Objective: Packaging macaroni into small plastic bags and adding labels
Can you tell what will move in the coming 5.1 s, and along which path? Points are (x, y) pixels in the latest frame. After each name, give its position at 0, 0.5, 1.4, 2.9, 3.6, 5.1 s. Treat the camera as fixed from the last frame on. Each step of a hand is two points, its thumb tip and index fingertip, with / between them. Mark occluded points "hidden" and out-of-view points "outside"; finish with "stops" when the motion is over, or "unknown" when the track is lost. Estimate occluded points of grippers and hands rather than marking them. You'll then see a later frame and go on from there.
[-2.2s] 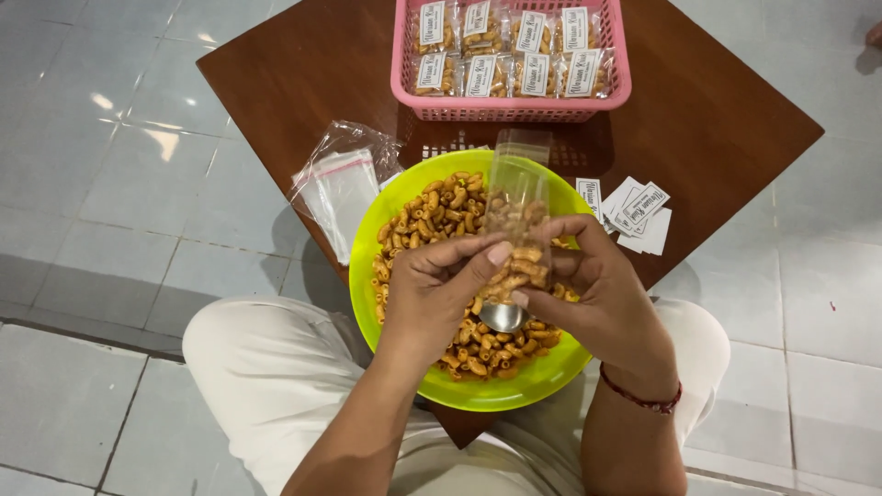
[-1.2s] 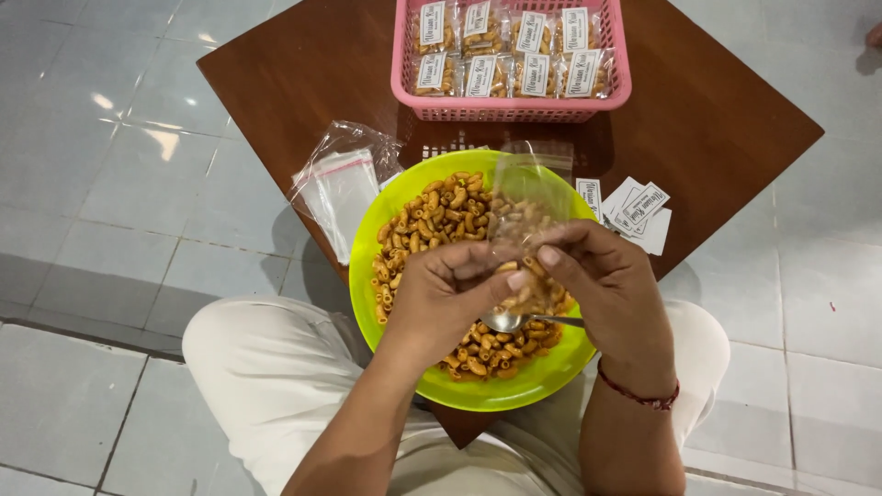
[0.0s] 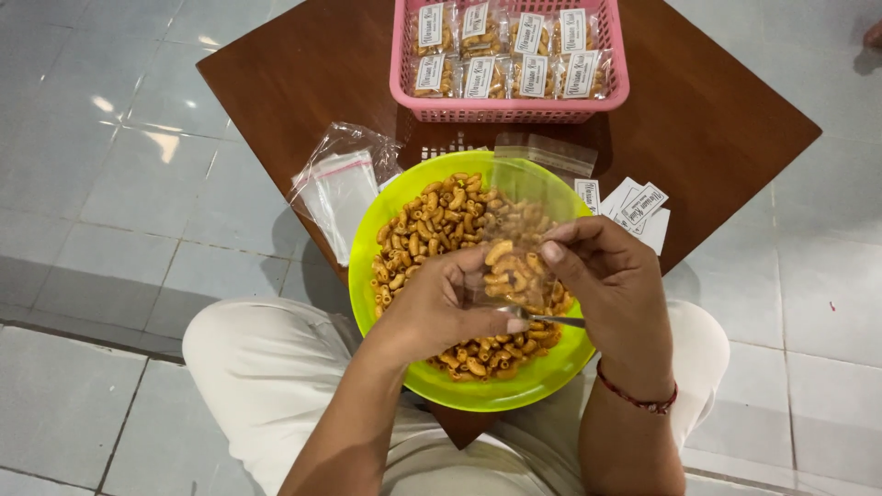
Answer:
small clear plastic bag of macaroni: (529, 234) (520, 234) (516, 242) (419, 229) (461, 240) (491, 261)
metal spoon: (543, 318) (543, 318) (543, 318) (550, 309) (655, 266) (506, 300)
left hand: (520, 322)/(526, 263) (502, 260)/(516, 241) (519, 326)/(525, 254) (450, 273)/(449, 248) (456, 279)/(458, 247) (473, 303)/(482, 277)
right hand: (551, 251)/(553, 244) (544, 259)/(548, 245) (547, 254)/(552, 243) (642, 301)/(625, 287) outside/(814, 297) (518, 292)/(546, 246)

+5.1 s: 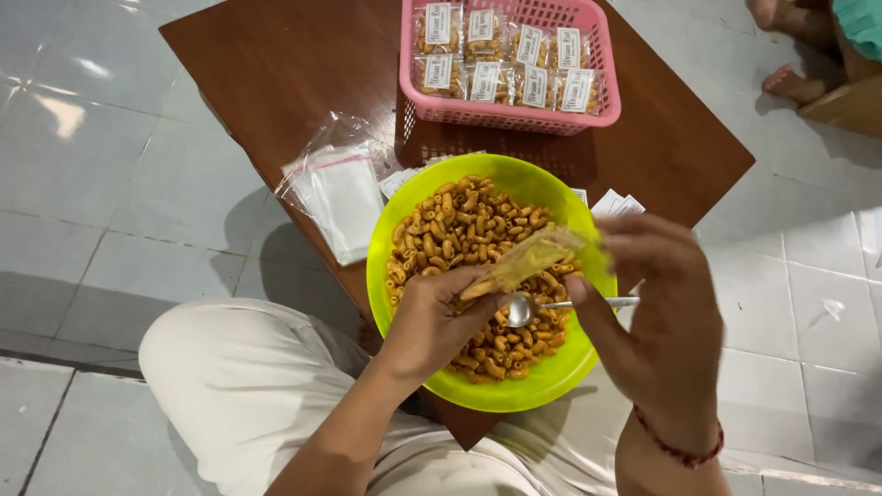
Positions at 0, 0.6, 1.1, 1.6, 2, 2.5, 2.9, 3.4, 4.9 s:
small clear plastic bag of macaroni: (517, 265) (513, 277) (498, 246) (501, 253) (501, 251) (510, 269) (522, 289) (501, 250) (514, 257)
metal spoon: (558, 304) (558, 304) (570, 305) (558, 305) (554, 318) (707, 303) (652, 280) (728, 332) (515, 334)
left hand: (498, 306)/(506, 280) (489, 305)/(501, 266) (491, 287)/(492, 261) (484, 283)/(490, 255) (487, 290)/(486, 255) (477, 301)/(484, 255) (481, 305)/(494, 260) (495, 296)/(497, 253) (516, 303)/(522, 272)
right hand: (567, 296)/(607, 255) (544, 319)/(553, 299) (632, 293)/(644, 281) (643, 299)/(638, 291) (649, 308)/(635, 292) outside (822, 284)/(814, 232) (829, 294)/(841, 298) (565, 271)/(561, 251)

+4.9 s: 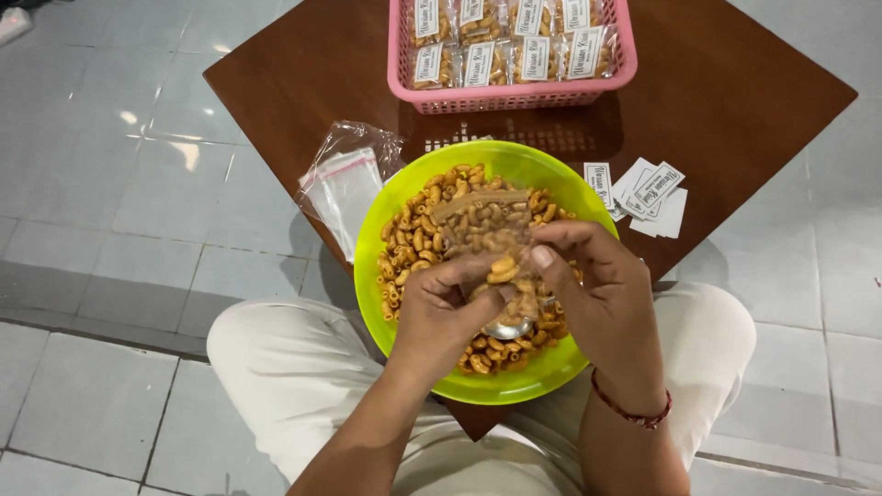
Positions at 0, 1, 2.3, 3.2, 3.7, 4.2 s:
small clear plastic bag of macaroni: (492, 251) (480, 277) (481, 269) (489, 273) (501, 274) (500, 262)
left hand: (503, 297)/(507, 265) (481, 277)/(489, 269) (498, 312)/(487, 265) (480, 286)/(488, 273) (489, 302)/(497, 274) (506, 324)/(502, 280)
right hand: (540, 261)/(536, 241) (516, 285)/(509, 252) (508, 279)/(516, 253) (511, 282)/(519, 248) (519, 269)/(526, 245) (524, 264)/(532, 246)

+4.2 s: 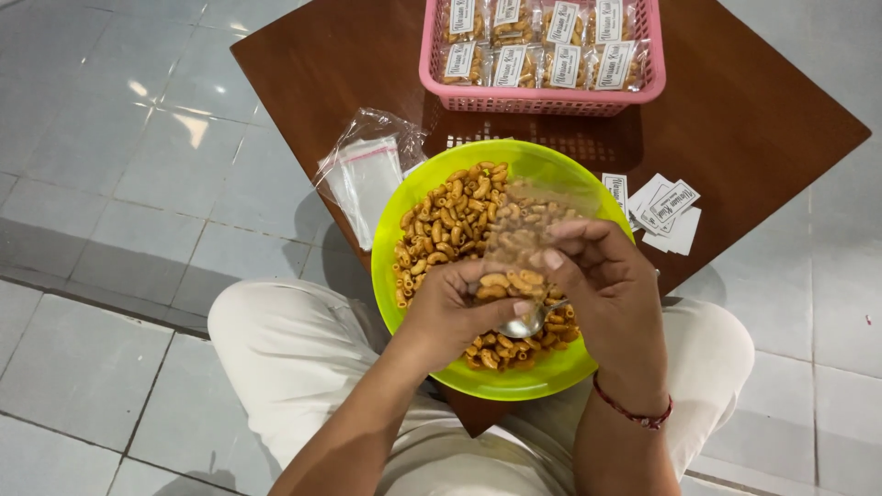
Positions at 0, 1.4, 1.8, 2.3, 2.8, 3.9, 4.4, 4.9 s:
small clear plastic bag of macaroni: (526, 251) (504, 268) (500, 267) (500, 264) (497, 256) (509, 246) (516, 247) (516, 249)
white printed paper label: (673, 203) (673, 203) (673, 203) (673, 203) (673, 203) (687, 193) (735, 116) (568, 230)
left hand: (526, 312)/(525, 270) (486, 303)/(498, 271) (488, 303)/(500, 272) (489, 299)/(498, 265) (483, 303)/(498, 260) (491, 296)/(499, 259) stops
right hand: (552, 254)/(560, 238) (545, 259)/(534, 232) (544, 248)/(548, 228) (528, 266)/(538, 245) (518, 305)/(515, 289) (707, 186)/(713, 193) (770, 136)/(783, 113) (624, 250)/(593, 215)

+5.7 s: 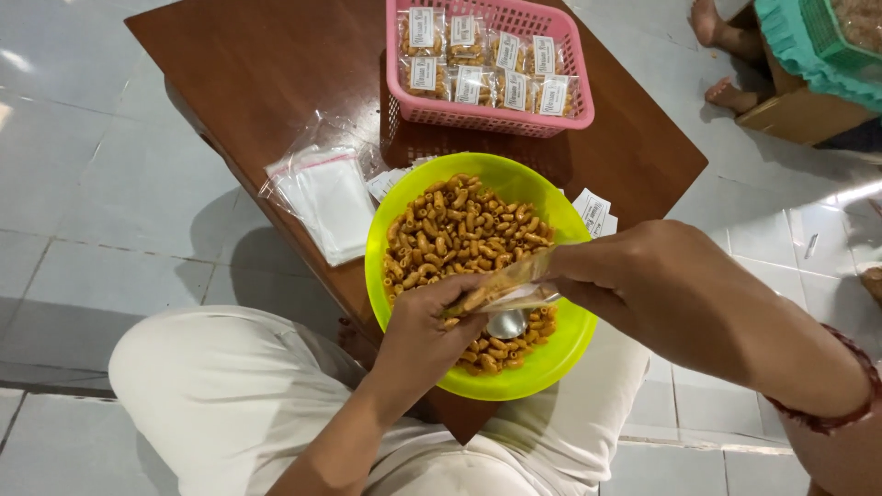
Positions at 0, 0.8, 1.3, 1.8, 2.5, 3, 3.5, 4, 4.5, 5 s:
small clear plastic bag of macaroni: (499, 288) (505, 288) (504, 287) (507, 282) (491, 246) (505, 256) (507, 260) (498, 276) (490, 272) (488, 265)
white printed paper label: (521, 295) (508, 299) (507, 301) (502, 296) (488, 291) (500, 295) (509, 299) (508, 310) (500, 309) (494, 301)
left hand: (483, 326)/(492, 281) (484, 325)/(494, 278) (487, 325)/(496, 282) (483, 322)/(495, 283) (485, 310)/(487, 277) (488, 295)/(487, 270) (500, 307)/(493, 276) (493, 290)/(483, 271) (481, 280)/(475, 263) (493, 305)/(475, 276)
right hand: (572, 300)/(547, 286) (555, 316)/(526, 300) (556, 315)/(536, 300) (552, 311)/(520, 293) (510, 294)/(502, 251) (523, 297)/(518, 246) (530, 281)/(530, 257) (522, 284)/(520, 260) (514, 307)/(515, 254) (510, 322)/(510, 266)

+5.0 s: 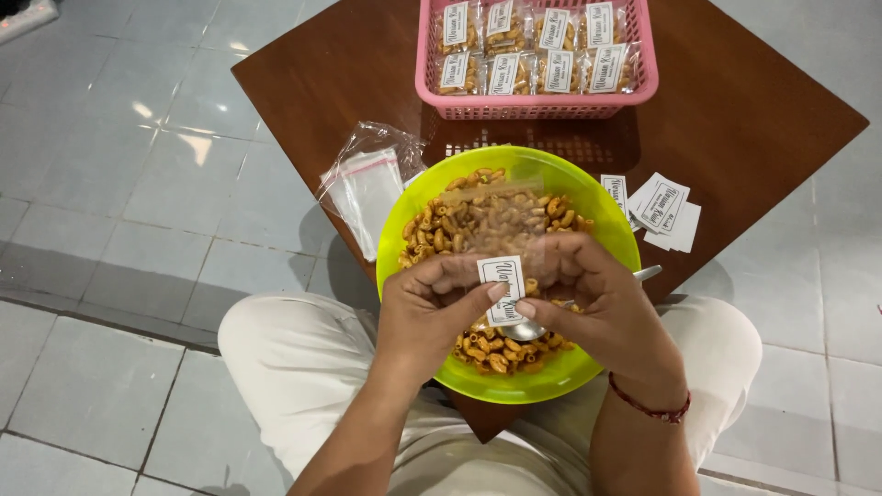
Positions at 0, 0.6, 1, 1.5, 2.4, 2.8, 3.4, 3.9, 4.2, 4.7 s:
small clear plastic bag of macaroni: (502, 254) (500, 260) (516, 258) (514, 267) (498, 249) (501, 252) (503, 282) (509, 290) (501, 277) (506, 270)
white printed paper label: (503, 289) (510, 293) (516, 295) (506, 293) (502, 284) (505, 287) (505, 286) (509, 288) (500, 277) (506, 270)
left hand: (504, 294)/(491, 265) (500, 282)/(495, 265) (488, 272)/(487, 261) (484, 270)/(478, 262) (459, 269)/(463, 241) (479, 287)/(488, 248) (479, 282)/(491, 269) (508, 311)/(495, 280) (506, 301)/(491, 281) (512, 316)/(498, 281)
right hand: (525, 312)/(530, 254) (522, 302)/(518, 270) (546, 266)/(542, 258) (545, 263)/(545, 252) (530, 275)/(525, 252) (534, 269)/(525, 245) (536, 270)/(516, 257) (545, 262)/(542, 235) (520, 306)/(538, 229) (539, 278)/(549, 216)

